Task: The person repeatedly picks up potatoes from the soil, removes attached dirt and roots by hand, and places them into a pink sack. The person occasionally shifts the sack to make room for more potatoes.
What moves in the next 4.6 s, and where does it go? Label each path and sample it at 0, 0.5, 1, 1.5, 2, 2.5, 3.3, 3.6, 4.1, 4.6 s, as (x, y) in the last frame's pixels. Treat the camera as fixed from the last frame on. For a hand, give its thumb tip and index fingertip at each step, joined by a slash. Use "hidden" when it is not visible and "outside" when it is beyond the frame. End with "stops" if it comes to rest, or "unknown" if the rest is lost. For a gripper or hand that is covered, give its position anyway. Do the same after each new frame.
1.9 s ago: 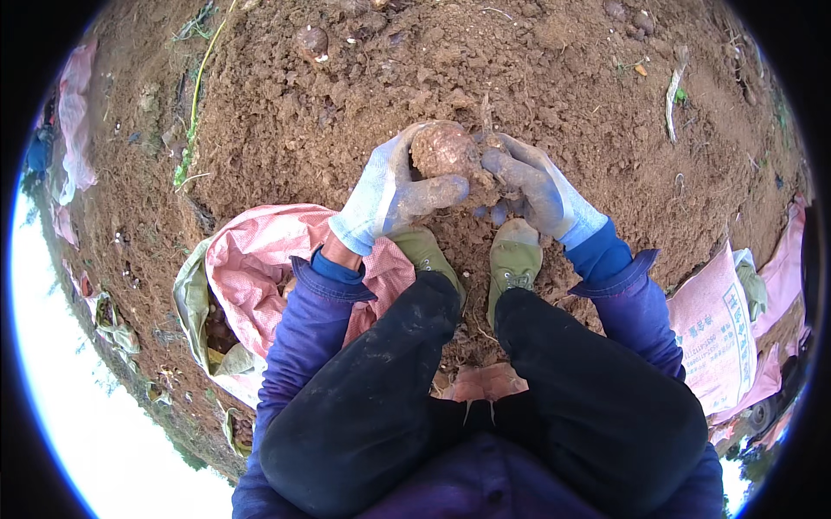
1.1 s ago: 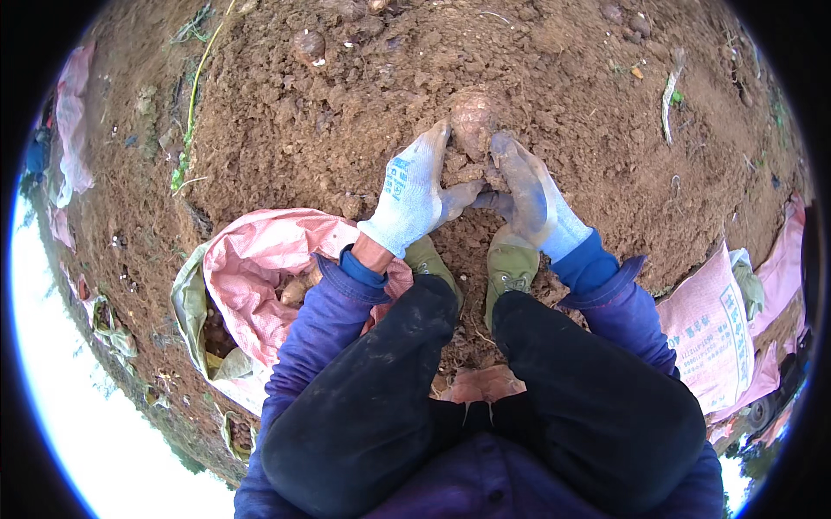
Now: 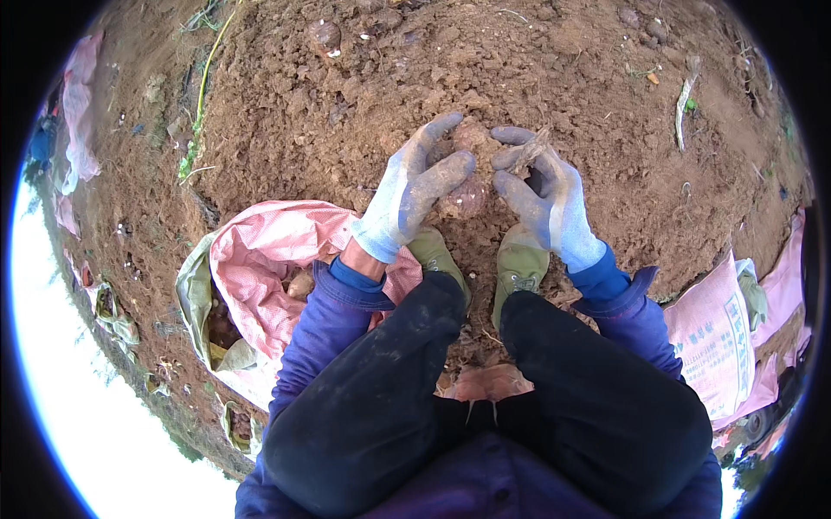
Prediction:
muddy tuber cluster with dry stalk: (470, 171) (473, 184) (379, 211) hidden hidden hidden hidden hidden hidden hidden
small brown tuber: (325, 36) (325, 36) (325, 36) (319, 33) (311, 106) (449, 162) hidden hidden hidden hidden
knobbly tuber cluster with roots: outside outside outside outside outside outside (369, 20) (489, 132) (476, 158) (510, 137)
left hand: (462, 157)/(457, 127) (467, 183)/(473, 152) (376, 187)/(377, 143) (337, 36)/(313, 20) (296, 89)/(283, 89) (428, 122)/(424, 94) (373, 48)/(351, 45) (475, 203)/(479, 179) (480, 176)/(472, 132) (404, 103)/(386, 71)
right hand: (501, 181)/(496, 163) (495, 179)/(506, 127) (493, 178)/(482, 138) (501, 167)/(493, 145) (509, 162)/(500, 142) (457, 130)/(450, 129) (504, 159)/(515, 117) (466, 164)/(517, 81) (473, 215)/(479, 110) (505, 163)/(527, 108)

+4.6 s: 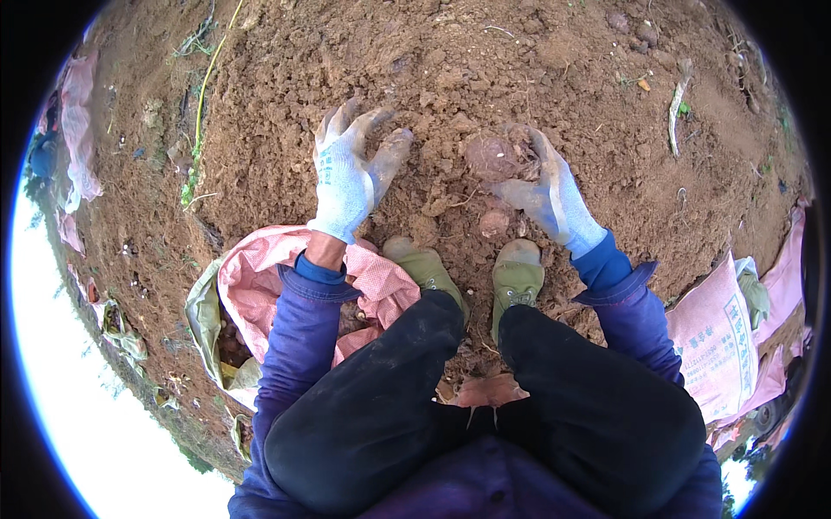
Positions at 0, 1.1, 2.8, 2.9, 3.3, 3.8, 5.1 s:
knobbly tuber cluster with roots: (500, 158) (454, 162) (304, 285) (304, 285) hidden hidden hidden
elongated brown tuber: hidden hidden hidden hidden (530, 88) (484, 178) (381, 239)
left hand: (394, 132)/(375, 100) (456, 184)/(444, 137) (286, 295)/(269, 275) (284, 292)/(268, 272) (344, 216)/(334, 192) (466, 159)/(463, 142) (369, 205)/(372, 199)
right hand: (495, 186)/(516, 127) (488, 160)/(495, 127) (560, 80)/(555, 46) (565, 71)/(556, 38) (540, 79)/(533, 92) (506, 140)/(496, 161) (674, 79)/(677, 61)

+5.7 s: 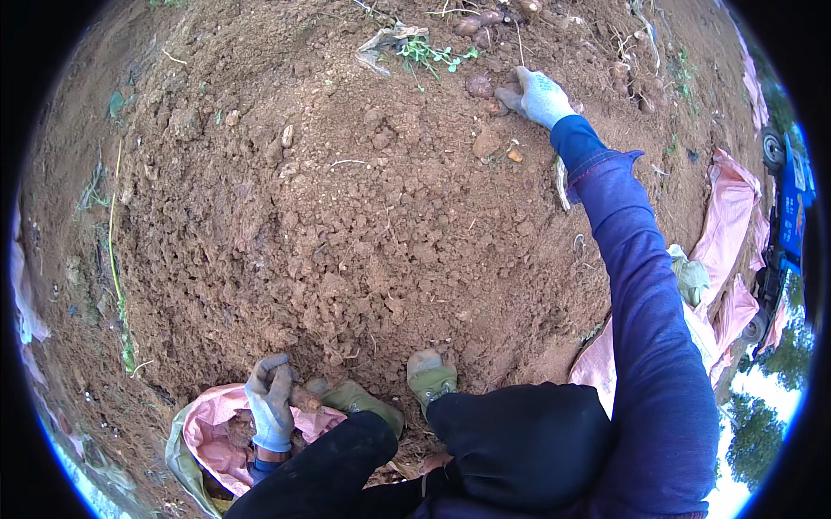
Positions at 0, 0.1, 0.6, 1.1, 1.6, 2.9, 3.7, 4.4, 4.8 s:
pink woven sack: (243, 435) (243, 435) (243, 435) (243, 435) (277, 456) (270, 479) outside hidden (245, 79)
elongated brown tuber: (303, 397) (299, 396) (303, 400) (288, 419) (270, 466) hidden hidden hidden hidden
round brown tuber: (514, 88) (513, 83) (436, 163) (305, 325) hidden hidden hidden hidden hidden
round brown tuber: (479, 86) (479, 86) (474, 85) (264, 317) hidden hidden hidden hidden hidden
left hand: (281, 368)/(284, 359) (280, 368)/(283, 358) (285, 367)/(289, 359) (264, 404)/(268, 387) (260, 475)/(234, 472) (263, 513)/(266, 506) outside unknown
right hand: (503, 92)/(516, 77) (500, 93)/(512, 79) (477, 94)/(480, 67) (287, 262)/(274, 259) (301, 390)/(316, 380) (322, 448)/(335, 440) outside unknown

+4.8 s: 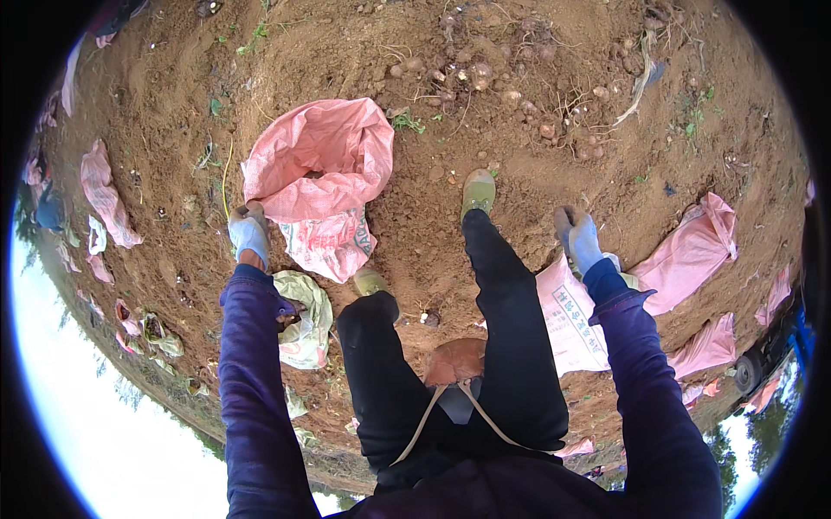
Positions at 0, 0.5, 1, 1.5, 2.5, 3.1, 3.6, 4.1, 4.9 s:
pink woven sack: (318, 179) (335, 165) (328, 159) (341, 150) stops
two-lobed brown tuber: (408, 66) (408, 66) (408, 66) (408, 66) (418, 77) (473, 94) (486, 87) (502, 124) (504, 134)
brown tuber cluster with white tip: hidden (434, 93) (434, 93) (434, 93) (434, 93) (434, 93) (434, 93) (441, 98) (480, 96)
left hand: (251, 200)/(246, 207) (312, 145)/(300, 139) (338, 172)/(330, 159) (399, 103)/(392, 92) (425, 77)/(420, 76) (475, 93)/(472, 99) (480, 141)/(479, 138) (438, 94)/(429, 83) (478, 111)/(463, 92)
right hand: (552, 212)/(550, 217) (512, 319)/(506, 317) (493, 345)/(489, 347) (491, 315)/(488, 319) (522, 128)/(518, 115) (484, 88)/(478, 81) (491, 86)/(499, 81) (498, 103)/(491, 102) (501, 97)/(482, 103)

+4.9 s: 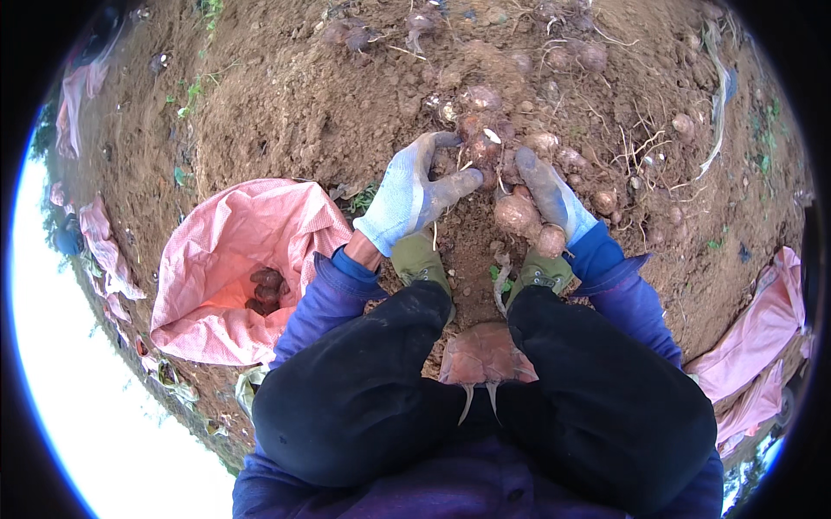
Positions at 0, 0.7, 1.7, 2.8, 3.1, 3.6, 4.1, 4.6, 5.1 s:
two-lobed brown tuber: (528, 223) (492, 234) (495, 140) hidden hidden hidden hidden hidden hidden
brown tuber cluster with white tip: (482, 148) (480, 162) (432, 150) (235, 247) (269, 273) hidden hidden hidden hidden
dark tuber cluster: (347, 34) (347, 34) (347, 34) (347, 34) (347, 34) (368, 88) (411, 152) (256, 259) hidden
brown tuber with dry stem: (418, 23) (418, 23) (418, 23) (418, 23) (418, 23) (418, 23) (418, 23) (418, 23) (408, 40)
left hand: (477, 181)/(451, 145) (464, 192)/(444, 184) (425, 170)/(422, 137) (240, 255)/(241, 235) (305, 114)/(306, 72) (358, 101)/(359, 81) (410, 183)/(409, 132) (270, 186)/(259, 155) (402, 39)/(397, 32)
right hand: (519, 149)/(487, 161) (481, 175)/(482, 164) (508, 127)/(514, 97) (495, 165)/(473, 157) (489, 171)/(475, 162) (454, 133)/(461, 71) (436, 189)/(448, 200) (457, 251)/(458, 240) (461, 202)/(455, 174)

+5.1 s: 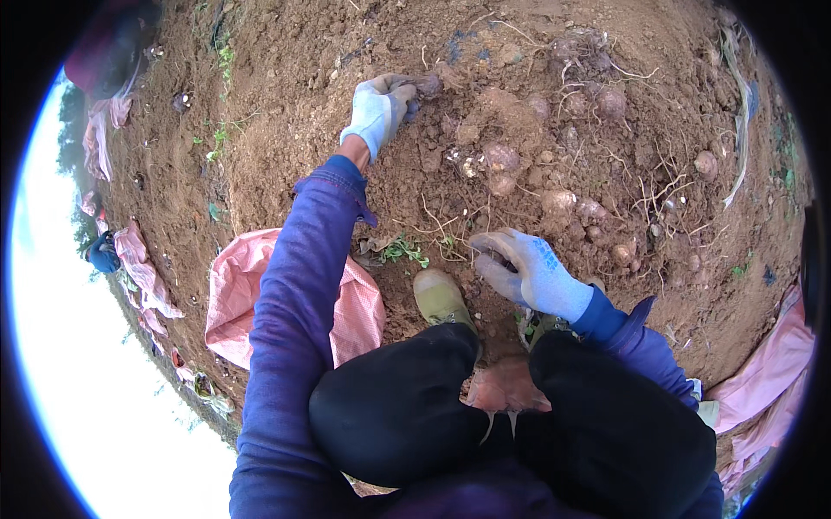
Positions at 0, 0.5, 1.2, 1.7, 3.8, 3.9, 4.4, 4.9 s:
brown tuber with dry stem: (423, 87) (478, 201) (512, 236) (523, 213) hidden hidden hidden hidden
pinkish two-lobed tuber: (501, 167) (501, 167) (461, 181) (483, 232) hidden hidden hidden hidden
soil-covered clump of tubers: (503, 114) (503, 114) (503, 114) (503, 114) (503, 114) (481, 127) (485, 189) (478, 247)
left hand: (417, 88)/(412, 78) (439, 192)/(456, 186) (460, 173)/(447, 162) (496, 240)/(486, 233) (493, 184)/(479, 161) (492, 186)/(478, 162) (472, 219)/(459, 171) (464, 155)/(462, 124)
right hand: (481, 264)/(475, 236) (481, 228)/(491, 184) (528, 235)/(507, 240) (510, 220)/(513, 205) (508, 114)/(507, 80) (500, 116)/(502, 84) (510, 223)/(492, 156) (497, 328)/(481, 299)

